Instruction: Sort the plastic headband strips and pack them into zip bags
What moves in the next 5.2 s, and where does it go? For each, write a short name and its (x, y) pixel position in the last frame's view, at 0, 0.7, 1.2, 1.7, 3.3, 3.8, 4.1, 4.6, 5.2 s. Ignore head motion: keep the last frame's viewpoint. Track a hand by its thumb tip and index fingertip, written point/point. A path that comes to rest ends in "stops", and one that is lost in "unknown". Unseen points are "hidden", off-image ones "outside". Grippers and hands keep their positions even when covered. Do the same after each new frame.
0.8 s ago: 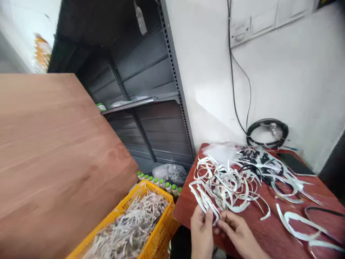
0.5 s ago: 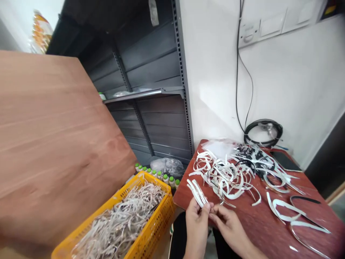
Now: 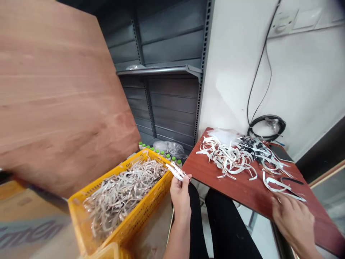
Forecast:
bundle of white headband strips: (177, 172) (166, 175) (183, 159) (178, 153) (180, 146) (181, 145) (182, 142) (199, 146) (197, 147)
left hand: (187, 175)/(185, 172) (178, 182)/(176, 177) (193, 166)/(191, 162) (190, 159)/(188, 156) (185, 145)/(184, 146) (186, 146)/(185, 145) (188, 145)/(187, 144) (203, 148)/(203, 149) (200, 149)/(201, 149)
right hand: (272, 200)/(273, 193) (277, 202)/(278, 197) (276, 200)/(277, 194) (277, 200)/(278, 195) (205, 139)/(206, 138) (231, 141)/(228, 143) (244, 156)/(235, 153) (248, 147)/(250, 154) (242, 146)/(245, 151)

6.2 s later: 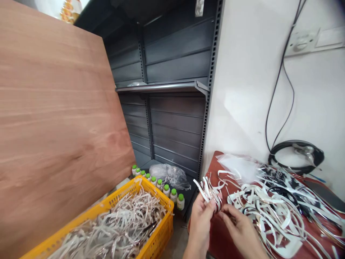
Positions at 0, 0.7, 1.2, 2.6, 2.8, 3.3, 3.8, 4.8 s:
bundle of white headband strips: (208, 193) (199, 194) (197, 196) (206, 195) (207, 195) (209, 198) (201, 197) (208, 196)
white headband strip: (214, 194) (202, 194) hidden hidden hidden hidden hidden hidden
white headband strip: hidden hidden hidden (282, 198) (289, 193) (262, 199) (214, 193) (213, 194)
left hand: (215, 200)/(215, 189) (204, 198)/(207, 198) (201, 197)/(201, 196) (211, 200)/(211, 199) (212, 200)/(212, 198) (213, 202)/(215, 202) (208, 199)/(210, 194) (216, 204)/(214, 193)
right hand: (221, 214)/(220, 218) (220, 223)/(215, 223) (225, 207)/(220, 211) (289, 206)/(290, 203) (298, 204)/(298, 198) (280, 208)/(272, 197) (224, 212)/(222, 213) (219, 221)/(217, 228)

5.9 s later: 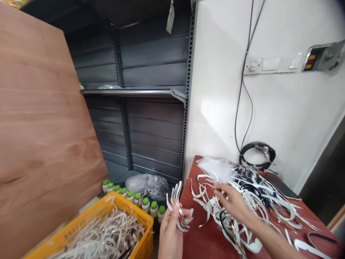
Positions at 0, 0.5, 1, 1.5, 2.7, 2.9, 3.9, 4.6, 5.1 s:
bundle of white headband strips: (176, 201) (177, 199) (175, 202) (176, 208) (294, 236) (296, 236) (250, 239) (263, 248) (246, 230)
clear zip bag: hidden (218, 169) (221, 171) (209, 206) (210, 203) (212, 209) (186, 252) (183, 241) (184, 240)
left hand: (180, 208)/(181, 205) (179, 205)/(181, 204) (177, 206)/(180, 205) (181, 218)/(183, 214) (223, 226)/(221, 215) (213, 219)/(213, 213) (196, 238)/(196, 235) (198, 245)/(203, 251) (201, 245)/(199, 250)
right hand: (215, 190)/(211, 188) (221, 178)/(223, 175) (231, 163)/(232, 165) (227, 245)/(221, 234) (292, 254)/(285, 246) (296, 258)/(289, 250) (255, 249)/(250, 246) outside (253, 236)/(250, 237)

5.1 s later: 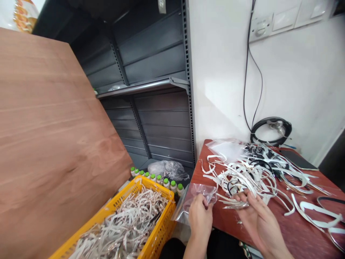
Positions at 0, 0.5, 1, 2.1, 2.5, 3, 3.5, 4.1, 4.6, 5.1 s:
bundle of white headband strips: (244, 190) (233, 193) (234, 187) (225, 189) (214, 194) (211, 194) (208, 194) (208, 193) (202, 188) (204, 190)
clear zip bag: (195, 201) (194, 200) (195, 202) (192, 206) (189, 204) (188, 200) (188, 188) (199, 186) (199, 187) (201, 192)
left hand: (209, 204)/(207, 207) (208, 202)/(206, 206) (211, 203)/(211, 207) (209, 199)/(212, 205) (206, 198)/(209, 203) (206, 200)/(208, 199) (203, 199)/(205, 198) (209, 201)/(212, 199) (211, 202)/(214, 201) (217, 219)/(218, 211)
right hand: (249, 193)/(247, 195) (233, 195)/(233, 195) (235, 185)/(236, 186) (227, 195)/(224, 192) (214, 214)/(213, 214) (214, 211)/(216, 214) (206, 213)/(210, 221) (208, 211)/(206, 216) (209, 209)/(207, 213) unknown

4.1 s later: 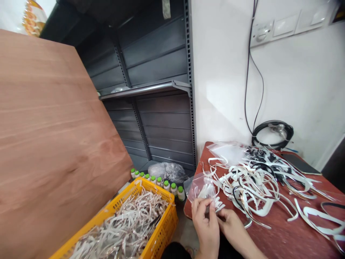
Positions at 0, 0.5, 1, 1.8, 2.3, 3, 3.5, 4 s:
bundle of white headband strips: (209, 196) (204, 191) (206, 193) (209, 198) (212, 207) (211, 212) (217, 224) (213, 229)
clear zip bag: (201, 189) (201, 190) (202, 195) (209, 198) (212, 205) (213, 210) (218, 219) (218, 222)
left hand: (211, 204)/(214, 203) (212, 206)/(216, 204) (218, 223)/(220, 215) (195, 194)/(192, 183) (184, 211)/(185, 205) (187, 192)/(189, 194) (221, 189)/(221, 195) (209, 184)/(209, 188)

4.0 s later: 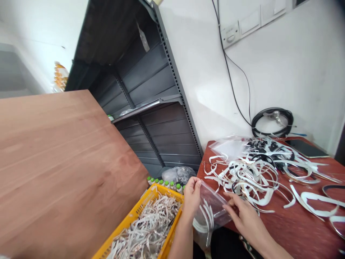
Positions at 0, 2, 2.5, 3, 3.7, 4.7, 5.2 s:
clear zip bag: (209, 212) outside hidden hidden hidden hidden hidden
white headband strip: hidden hidden hidden hidden (242, 170) (264, 150) (214, 179)
left hand: (200, 181)/(201, 185) outside unknown

